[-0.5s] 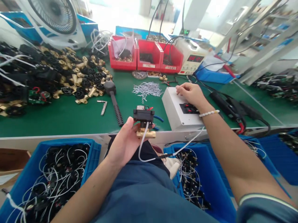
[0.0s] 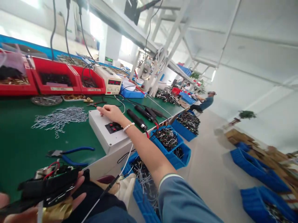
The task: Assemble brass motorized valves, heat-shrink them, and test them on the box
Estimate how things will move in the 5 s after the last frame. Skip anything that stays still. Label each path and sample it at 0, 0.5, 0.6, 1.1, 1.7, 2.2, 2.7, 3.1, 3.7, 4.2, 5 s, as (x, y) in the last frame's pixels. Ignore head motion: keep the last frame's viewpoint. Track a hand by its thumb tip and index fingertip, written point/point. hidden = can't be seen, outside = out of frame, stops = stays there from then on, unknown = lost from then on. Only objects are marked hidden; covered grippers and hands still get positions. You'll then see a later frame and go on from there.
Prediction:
assembled brass motorized valve: (23, 187) (23, 196) (27, 191) (26, 193) (27, 201) (31, 200) (31, 200) (19, 197) (9, 210) outside outside
white test cable with black connector: (108, 173) (117, 170) (115, 166) (94, 176) (87, 181) (87, 179) (87, 180) (92, 175) (80, 187) (96, 180) (84, 184)
right hand: (90, 103)/(100, 116) (93, 111)/(98, 114) (94, 113)/(98, 112) (99, 112)/(98, 111) (99, 112)/(99, 111) (99, 112)/(99, 112) (99, 112)/(99, 111) (99, 112)/(99, 112) (97, 112)/(97, 112) (97, 112)/(97, 111) (99, 108)/(98, 110)

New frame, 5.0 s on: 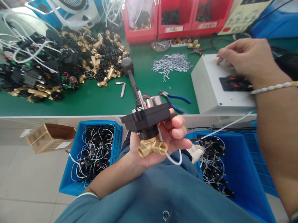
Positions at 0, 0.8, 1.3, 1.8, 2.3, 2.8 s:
assembled brass motorized valve: (149, 124) (175, 120) (172, 118) (175, 118) stops
white test cable with black connector: (219, 131) (223, 129) stops
left hand: (153, 109)/(169, 112) (176, 112)/(172, 104) (163, 105)/(174, 104) (165, 106)/(171, 103) (164, 106)/(172, 105) (165, 105)/(173, 105)
right hand: (219, 53)/(216, 57) (220, 55)/(217, 60) (219, 54)/(218, 59) (220, 54)/(218, 59) (220, 54)/(217, 59) (230, 43)/(229, 49)

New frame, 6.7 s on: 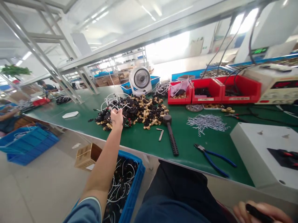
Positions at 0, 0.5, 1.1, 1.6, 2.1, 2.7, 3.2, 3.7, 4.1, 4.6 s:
black actuator with white cable: hidden hidden (177, 161) (171, 156) (164, 150) (164, 150) (164, 150) (173, 154) (179, 157) (209, 174)
left hand: (121, 104)/(119, 105) (114, 87)/(118, 90) (157, 74)/(156, 82) (202, 149)/(211, 150) (214, 182)/(218, 173) (217, 191)/(213, 183) (174, 152)/(172, 144) unknown

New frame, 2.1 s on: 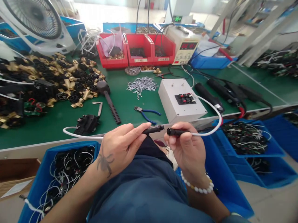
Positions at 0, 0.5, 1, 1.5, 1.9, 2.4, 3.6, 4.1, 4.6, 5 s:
black actuator with white cable: (88, 125) (88, 125) (86, 125) (103, 125) (113, 125) (133, 130) (139, 140) (125, 122) (127, 118) (127, 118)
white test cable with black connector: (207, 134) (205, 129) (189, 133) (186, 127) stops
left hand: (142, 133)/(146, 124) (144, 139)/(143, 134) (101, 122)/(102, 113) unknown
right hand: (185, 131)/(174, 128) (168, 131)/(164, 133) (165, 132)/(160, 138) (185, 82)/(183, 82) (173, 83)/(173, 86) (138, 140)/(140, 114) (138, 160)/(144, 129) (125, 131)/(130, 111) unknown

